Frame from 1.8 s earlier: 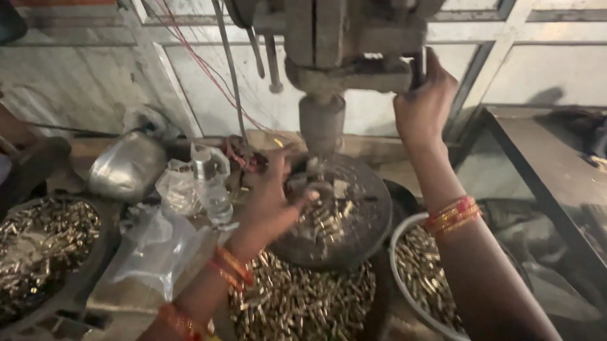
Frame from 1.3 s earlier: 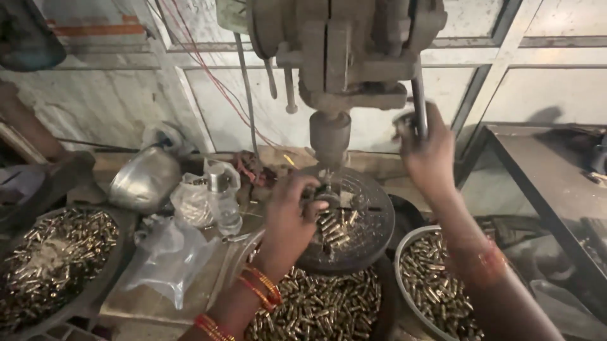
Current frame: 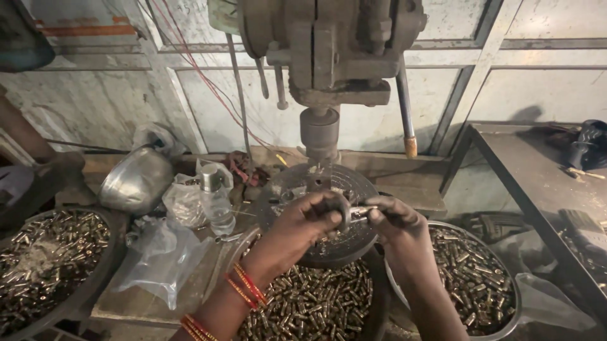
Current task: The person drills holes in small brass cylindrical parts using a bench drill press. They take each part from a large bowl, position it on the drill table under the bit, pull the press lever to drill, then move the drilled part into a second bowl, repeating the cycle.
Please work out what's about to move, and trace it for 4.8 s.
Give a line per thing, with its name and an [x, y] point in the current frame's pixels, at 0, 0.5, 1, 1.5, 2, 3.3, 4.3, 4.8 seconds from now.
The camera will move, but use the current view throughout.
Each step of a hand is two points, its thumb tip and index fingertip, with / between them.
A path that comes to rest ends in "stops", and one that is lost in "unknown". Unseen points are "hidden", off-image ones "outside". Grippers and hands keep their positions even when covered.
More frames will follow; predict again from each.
drill press feed lever: [405, 108] [405, 108] [405, 108] [405, 108] [414, 88] [407, 107] stops
round metal holding jig: [337, 212] [323, 214] [317, 199] [316, 194] [321, 202] [302, 204] [311, 207] [313, 197]
small brass cylinder: [361, 211] [343, 212] hidden hidden hidden hidden hidden hidden
left hand: [339, 218]/[346, 211] [324, 219]/[327, 207] [309, 198]/[318, 191] [321, 196]/[304, 155] [329, 205]/[303, 164] [304, 210]/[313, 199] [313, 211]/[318, 203] [308, 196]/[306, 188]
right hand: [372, 213]/[367, 208] [355, 208]/[344, 203] [356, 216]/[343, 203] [395, 159]/[420, 131] [405, 76]/[400, 77] [426, 245]/[426, 236] [345, 216]/[341, 199] [359, 230]/[340, 210]

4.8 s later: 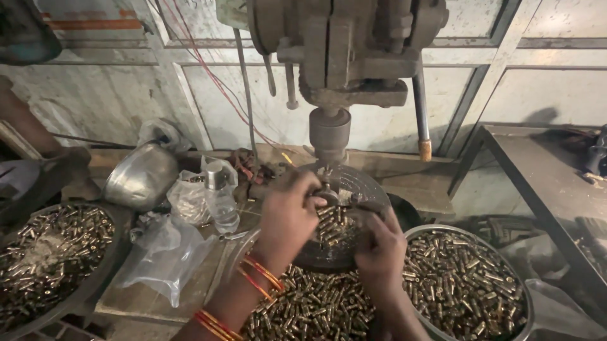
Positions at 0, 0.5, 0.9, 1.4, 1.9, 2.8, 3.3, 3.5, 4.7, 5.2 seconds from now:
drill press feed lever: [421, 110] [426, 85] [419, 86] [422, 110] [422, 110] [422, 110] [422, 110] [422, 110] [422, 110] [424, 98]
round metal holding jig: [324, 198] [325, 202] [327, 197] [327, 205] [313, 202] [345, 216] [342, 220] [342, 220] [325, 201] [330, 212]
left hand: [318, 197]/[316, 189] [331, 204]/[309, 160] [327, 196]/[303, 167] [332, 217]/[338, 204] [316, 205]/[321, 196] [344, 221]/[352, 211] [342, 224]/[348, 215] [339, 223]/[349, 219] [331, 206]/[313, 165] [332, 214]/[312, 176]
right hand: [371, 233]/[352, 212] [398, 80]/[414, 66] [408, 90]/[419, 74] [429, 278]/[428, 263] [436, 277]/[430, 268] [383, 217]/[382, 208] [378, 222]/[383, 215] [373, 221]/[377, 217] [413, 150]/[453, 118] [413, 85]/[434, 71]

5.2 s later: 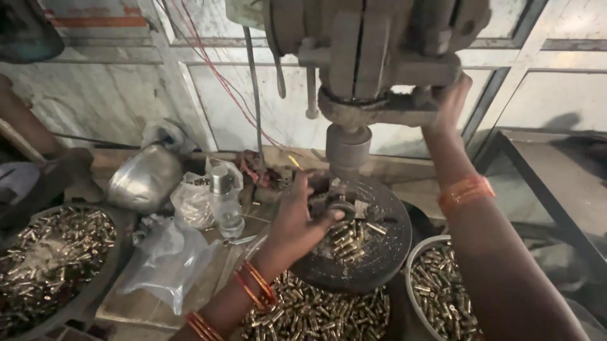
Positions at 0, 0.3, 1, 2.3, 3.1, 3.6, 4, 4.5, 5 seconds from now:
drill press feed lever: [440, 93] [437, 106] [437, 106] [437, 106] [437, 106] [448, 86] [430, 105] stops
round metal holding jig: [340, 210] [333, 196] [317, 199] [346, 213] [333, 195] [342, 207] [330, 190] [331, 200] [336, 201]
left hand: [342, 212]/[321, 173] [338, 198]/[333, 179] [319, 199]/[320, 190] [346, 217]/[351, 208] [339, 194]/[312, 158] [344, 208]/[321, 168] [333, 194]/[332, 176] [339, 204]/[342, 195] [335, 206]/[347, 190]
right hand: [427, 80]/[449, 65] [423, 174]/[426, 161] [439, 272]/[436, 265] [380, 210]/[371, 207] [415, 182]/[424, 171] [425, 78]/[436, 69] [407, 162]/[409, 149] [432, 247]/[426, 239] [410, 203]/[406, 204]

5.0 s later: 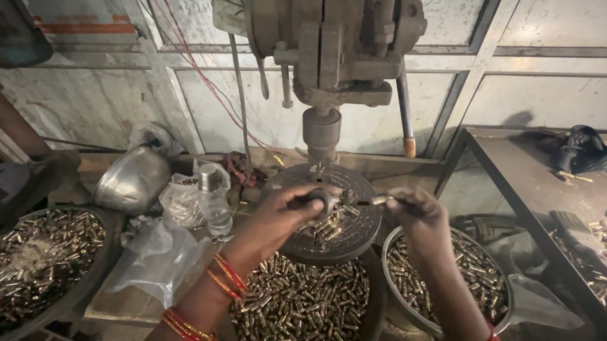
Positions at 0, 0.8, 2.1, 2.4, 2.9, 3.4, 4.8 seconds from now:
drill press feed lever: [405, 110] [405, 110] [404, 109] [408, 113] [408, 113] [408, 113] [408, 82]
round metal holding jig: [322, 202] [310, 198] [318, 191] [319, 204] [309, 207] [325, 211] [316, 203]
small brass cylinder: [379, 200] [319, 187] hidden hidden hidden hidden hidden
left hand: [321, 206]/[332, 191] [311, 198]/[316, 188] [322, 193]/[320, 176] [326, 205]/[328, 194] [312, 211]/[322, 200] [322, 209]/[331, 204] [319, 205]/[297, 166]
right hand: [391, 203]/[387, 204] [356, 212]/[353, 200] [384, 145]/[393, 124] [419, 247]/[411, 240] [413, 231]/[413, 225] [356, 215]/[351, 207] [387, 72]/[401, 60]

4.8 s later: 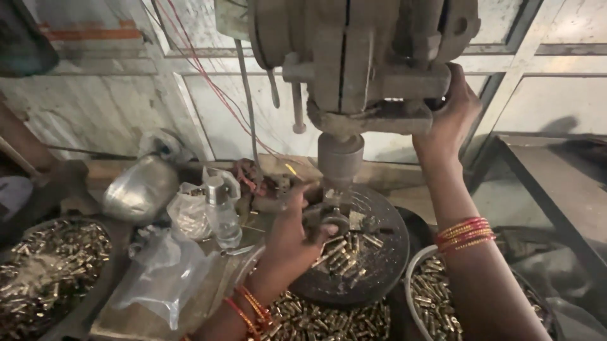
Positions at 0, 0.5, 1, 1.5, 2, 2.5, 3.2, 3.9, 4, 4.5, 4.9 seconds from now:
drill press feed lever: [443, 95] [451, 134] [451, 134] [451, 134] [451, 134] [451, 134] [440, 121] [443, 134] stops
round metal holding jig: [333, 224] [338, 213] [329, 241] [350, 238] [323, 225] [337, 227] [337, 231] [318, 240] [325, 242] [317, 224] [310, 229]
small brass cylinder: hidden hidden hidden [372, 238] [337, 213] hidden hidden hidden hidden hidden hidden
small brass cylinder: hidden hidden hidden hidden hidden hidden hidden hidden [417, 242] [335, 220] [330, 218]
left hand: [336, 226]/[312, 182] [342, 218]/[342, 198] [333, 251]/[339, 235] [351, 242]/[363, 222] [326, 227]/[333, 213] [339, 230]/[317, 186] [338, 230]/[308, 197] [326, 247]/[334, 233] [330, 249]/[340, 232] [327, 234]/[327, 221] [320, 234]/[321, 217]
right hand: [414, 80]/[430, 66] [419, 209]/[413, 198] [440, 258]/[430, 250] [388, 232]/[378, 231] [376, 234]/[376, 222] [428, 200]/[464, 173] [417, 131]/[417, 110] [439, 252]/[441, 243] [428, 247]/[423, 236] [355, 233]/[353, 224] [339, 238]/[342, 242]

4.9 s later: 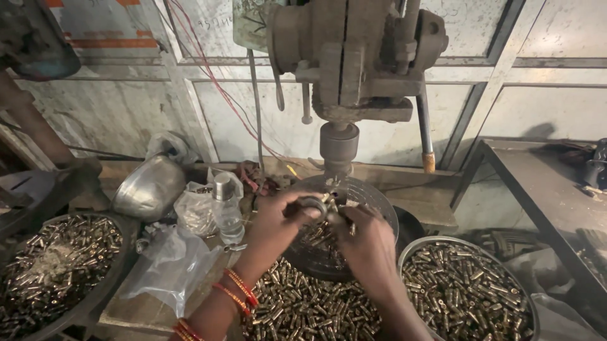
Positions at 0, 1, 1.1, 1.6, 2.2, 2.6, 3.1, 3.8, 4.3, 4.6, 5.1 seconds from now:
drill press feed lever: [425, 125] [425, 108] [429, 101] [429, 120] [424, 129] [424, 129] [424, 129] [424, 129] [426, 107] [421, 110] [415, 134]
round metal holding jig: [311, 208] [334, 213] [332, 215] [338, 207] [315, 219] [343, 225] [338, 223] [329, 216] [330, 219] [334, 211] [325, 220]
small brass cylinder: hidden hidden hidden hidden hidden [380, 225] [357, 223] hidden hidden hidden hidden
left hand: [319, 212]/[320, 198] [338, 214]/[316, 169] [338, 218]/[314, 173] [342, 207]/[324, 184] [323, 226]/[328, 216] [346, 231]/[355, 216] [336, 220]/[348, 216] [330, 216]/[309, 181] [333, 219]/[315, 178] [333, 212]/[311, 182] [331, 218]/[334, 206]
right hand: [336, 217]/[339, 222] [405, 106]/[418, 89] [407, 97]/[420, 80] [406, 148]/[406, 134] [416, 274]/[412, 262] [393, 228]/[387, 225] [366, 228]/[363, 219] [386, 224]/[382, 216] [404, 101]/[417, 92] [410, 112]/[404, 103] [423, 281]/[424, 276]

